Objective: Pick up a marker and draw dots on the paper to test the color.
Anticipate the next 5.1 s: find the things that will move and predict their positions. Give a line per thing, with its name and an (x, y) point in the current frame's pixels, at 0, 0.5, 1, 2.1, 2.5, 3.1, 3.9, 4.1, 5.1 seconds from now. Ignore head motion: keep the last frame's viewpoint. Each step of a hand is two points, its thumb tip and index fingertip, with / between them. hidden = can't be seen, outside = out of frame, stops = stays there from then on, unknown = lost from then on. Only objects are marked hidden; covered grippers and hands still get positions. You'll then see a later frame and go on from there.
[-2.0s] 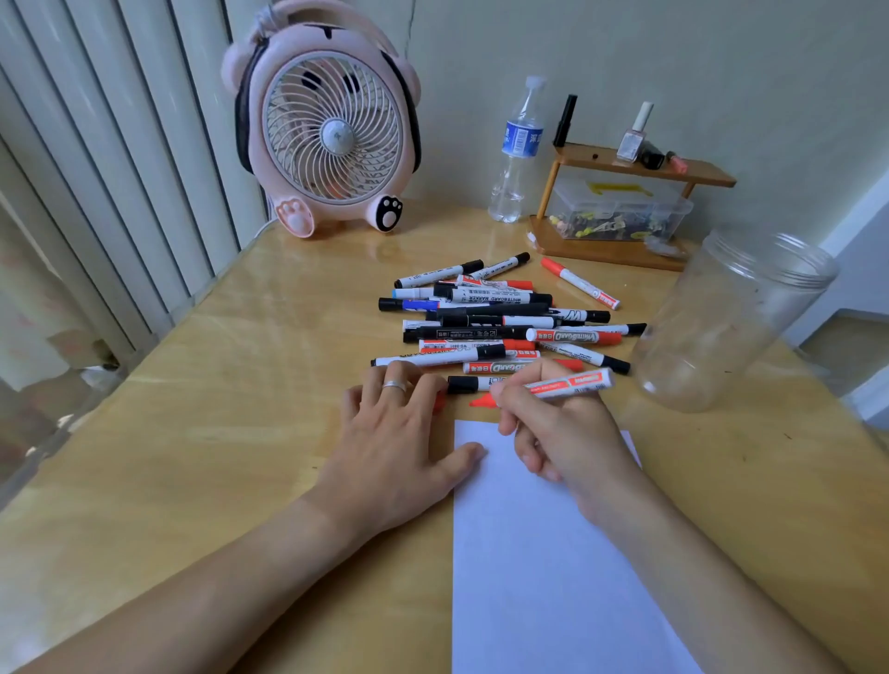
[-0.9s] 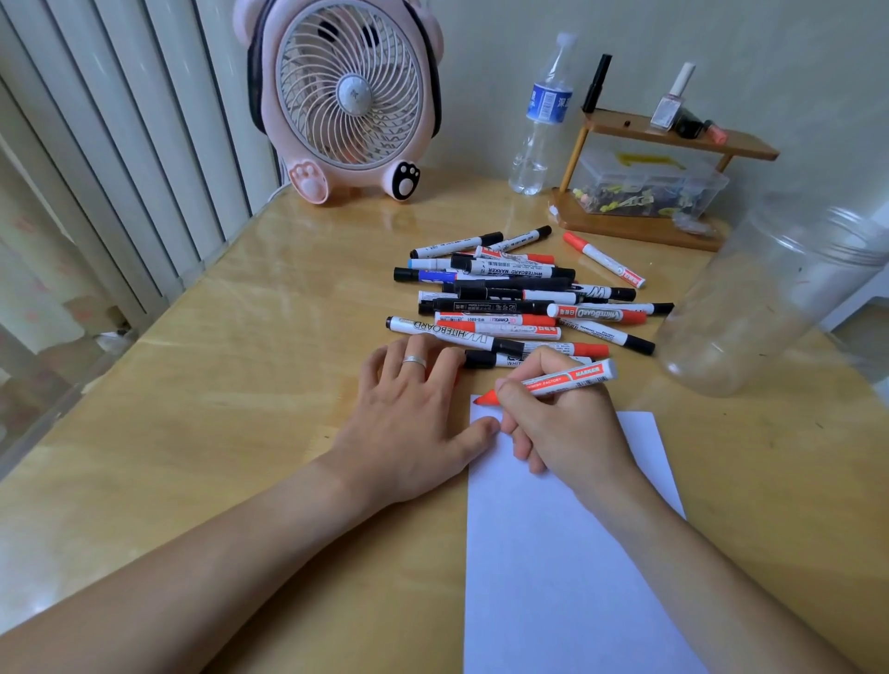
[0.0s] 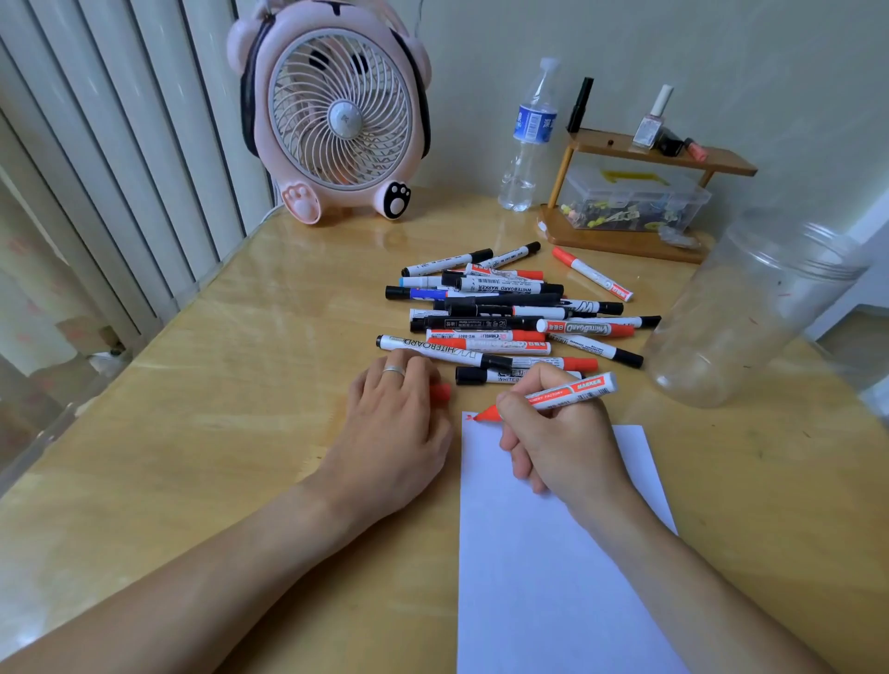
red-capped white marker: (550, 397) (562, 399) (523, 387) (534, 430) (629, 427) (661, 422) (675, 452) stops
black-capped white marker: (444, 353) (444, 353) (444, 353) (444, 353) (444, 353) (444, 353) (478, 379) (503, 419) (514, 445)
left hand: (436, 405)/(434, 395) (455, 409)/(469, 398) (460, 385)/(469, 388) (486, 401)/(482, 419) (482, 438)/(500, 408) (481, 438)/(504, 401) (458, 395)/(454, 383) (514, 447)/(493, 420) (511, 418)/(478, 442)
right hand: (507, 401)/(515, 415) (513, 388)/(525, 404) (536, 369)/(540, 372) (508, 428)/(522, 429) (612, 411)/(624, 417) (648, 415)/(672, 415) (529, 437)/(516, 364) (544, 413)/(516, 389) (510, 448)/(512, 446)

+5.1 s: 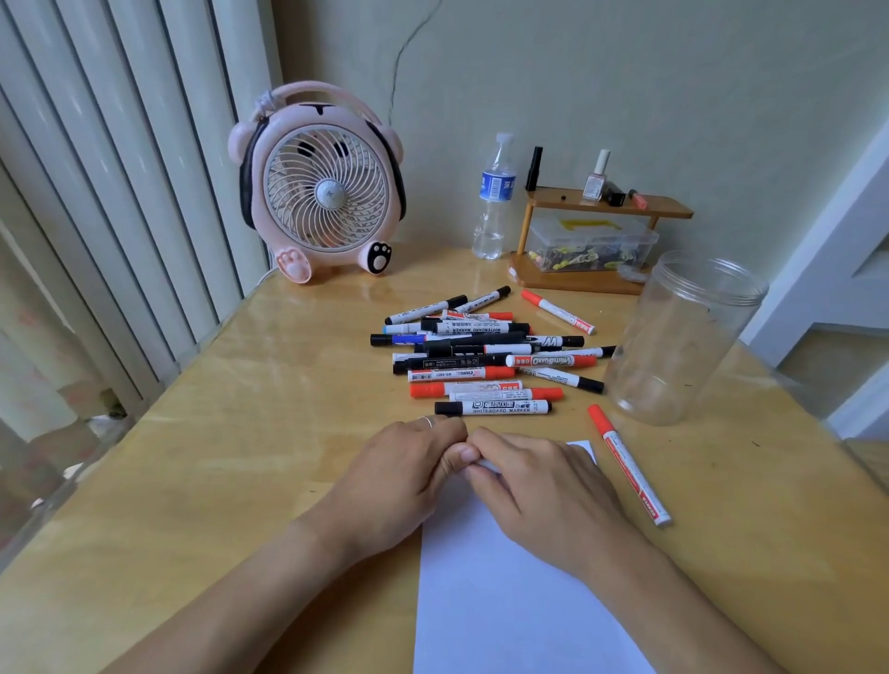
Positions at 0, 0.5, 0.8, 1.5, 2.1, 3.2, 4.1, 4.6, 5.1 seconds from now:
black-capped white marker: (479, 464) (484, 476) (481, 473) (525, 434) (528, 415) (514, 429) (525, 426) (537, 432) (505, 432)
left hand: (476, 441)/(450, 466) (471, 451)/(453, 473) (475, 451)/(452, 466) (425, 450)/(422, 428) (457, 483)/(447, 428) (457, 485)/(447, 439) (418, 446)/(431, 416) (430, 440)/(439, 426) (440, 447)/(447, 437)
right hand: (475, 466)/(481, 467) (453, 468)/(484, 468) (453, 467)/(500, 486) (528, 407)/(496, 391) (485, 407)/(485, 420) (472, 437)/(480, 447) (483, 439)/(491, 451) (478, 420)/(485, 427) (495, 403)/(458, 432)

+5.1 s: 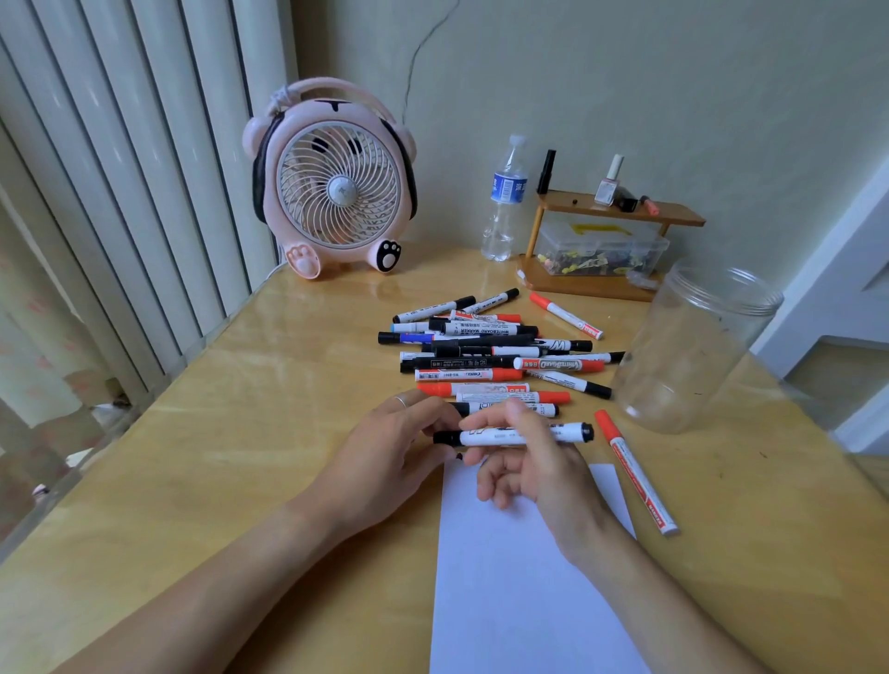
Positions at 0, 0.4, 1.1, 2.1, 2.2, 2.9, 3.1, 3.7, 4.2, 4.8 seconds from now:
black-capped white marker: (514, 435) (511, 422) (495, 451) (601, 423) (610, 424) (645, 490) (657, 510) stops
black-capped white marker: (500, 409) (500, 409) (500, 409) (500, 409) (500, 409) (489, 418) (484, 432) (474, 454) (529, 434) (552, 432)
left hand: (446, 447)/(454, 438) (443, 410)/(445, 427) (447, 431)/(441, 452) (432, 420)/(449, 388) (439, 420)/(457, 390) (451, 425)/(454, 409) (455, 426)/(454, 426) (464, 427)/(449, 451) (451, 454)/(459, 415) (471, 497)/(460, 409)
right hand: (505, 405)/(466, 433) (512, 407)/(505, 415) (480, 458)/(487, 458) (603, 427)/(628, 427) (613, 429)/(632, 432) (586, 426)/(590, 421) (483, 437)/(484, 416) (456, 450)/(490, 460) (526, 407)/(511, 378) (519, 395)/(491, 418)

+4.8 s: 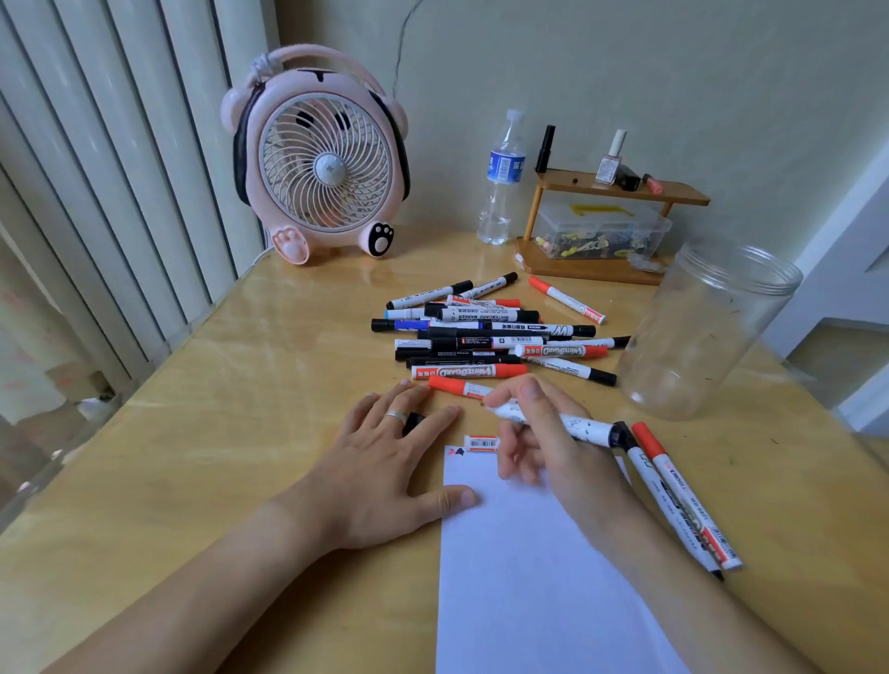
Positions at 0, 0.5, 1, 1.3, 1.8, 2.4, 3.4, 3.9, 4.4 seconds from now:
black-capped white marker: (558, 422) (562, 421) (540, 431) (535, 432) (539, 431) (539, 432) (552, 431) (521, 442) (520, 422)
left hand: (473, 493)/(459, 398) (474, 491)/(465, 404) (472, 492)/(468, 412) (472, 493)/(468, 411) (471, 492)/(467, 412) (471, 491)/(467, 413) (422, 432)/(438, 418) (450, 445)/(464, 431) (453, 427)/(456, 421)
right hand: (524, 383)/(493, 408) (505, 408)/(517, 408) (501, 428)/(514, 439) (497, 429)/(511, 438) (500, 431)/(511, 440) (500, 432)/(511, 441) (508, 414)/(519, 428) (472, 439)/(488, 438) (533, 396)/(522, 420)

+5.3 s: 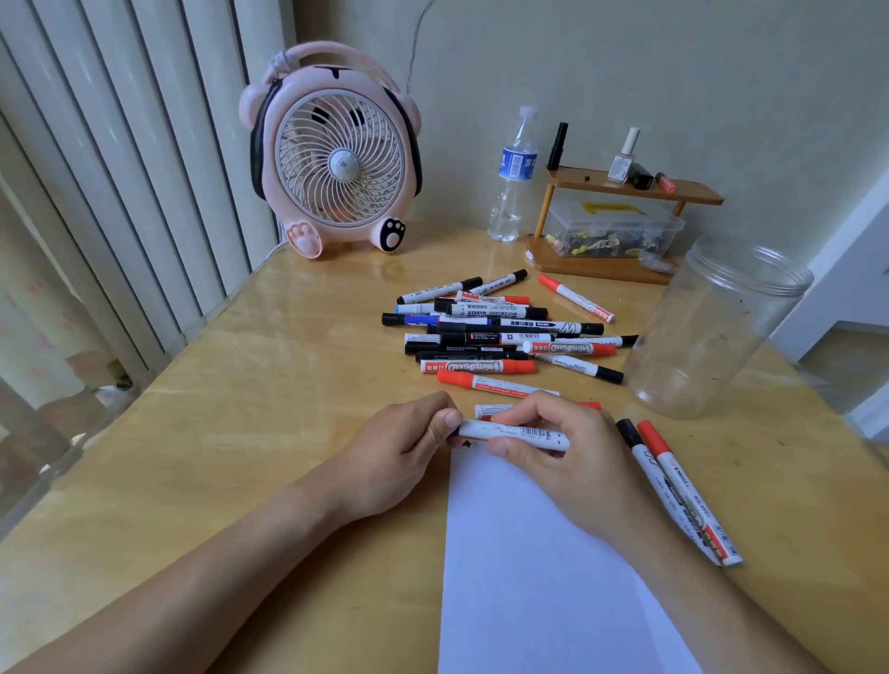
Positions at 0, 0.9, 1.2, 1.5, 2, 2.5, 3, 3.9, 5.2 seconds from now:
black-capped white marker: (508, 435) (526, 468) (589, 453) (638, 478) (657, 475) hidden hidden (628, 469) (628, 469)
red-capped whiteboard marker: (521, 410) (521, 410) (521, 410) (521, 410) (521, 410) (521, 405) (533, 385) (490, 430) (559, 425)
left hand: (457, 408)/(454, 443) (483, 432)/(466, 420) (486, 502)/(464, 410) (477, 482)/(461, 422) (468, 480)/(454, 422) (443, 428)/(444, 414) (464, 422)/(470, 407) (471, 407)/(465, 429) (455, 459)/(452, 408)
right hand: (493, 441)/(500, 436) (510, 471)/(532, 478) (576, 443)/(590, 430) (629, 444)/(648, 458) (641, 438)/(653, 412) (538, 411)/(517, 391) (525, 395)/(544, 377) (458, 435)/(485, 428) (509, 383)/(511, 395)

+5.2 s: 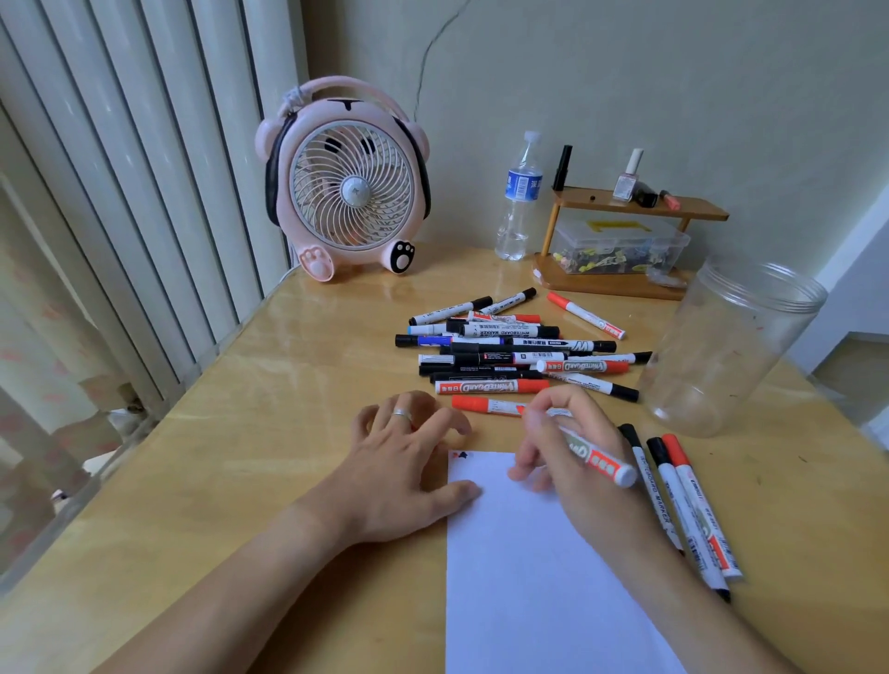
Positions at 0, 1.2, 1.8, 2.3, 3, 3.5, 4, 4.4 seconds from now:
red-capped whiteboard marker: (586, 450) (544, 447) (544, 446) (544, 447) (558, 443) (537, 452) (538, 436) (528, 456)
left hand: (475, 482)/(469, 430) (477, 507)/(459, 460) (478, 505)/(467, 459) (478, 505)/(465, 459) (439, 441)/(444, 431) (469, 446)/(478, 437) (465, 423)/(468, 437) (464, 428)/(459, 457)
right hand: (528, 405)/(530, 416) (495, 445)/(518, 459) (498, 450)/(520, 460) (496, 444)/(519, 458) (510, 422)/(509, 428) (504, 444)/(513, 447) (532, 429)/(522, 426) (513, 473)/(518, 451)

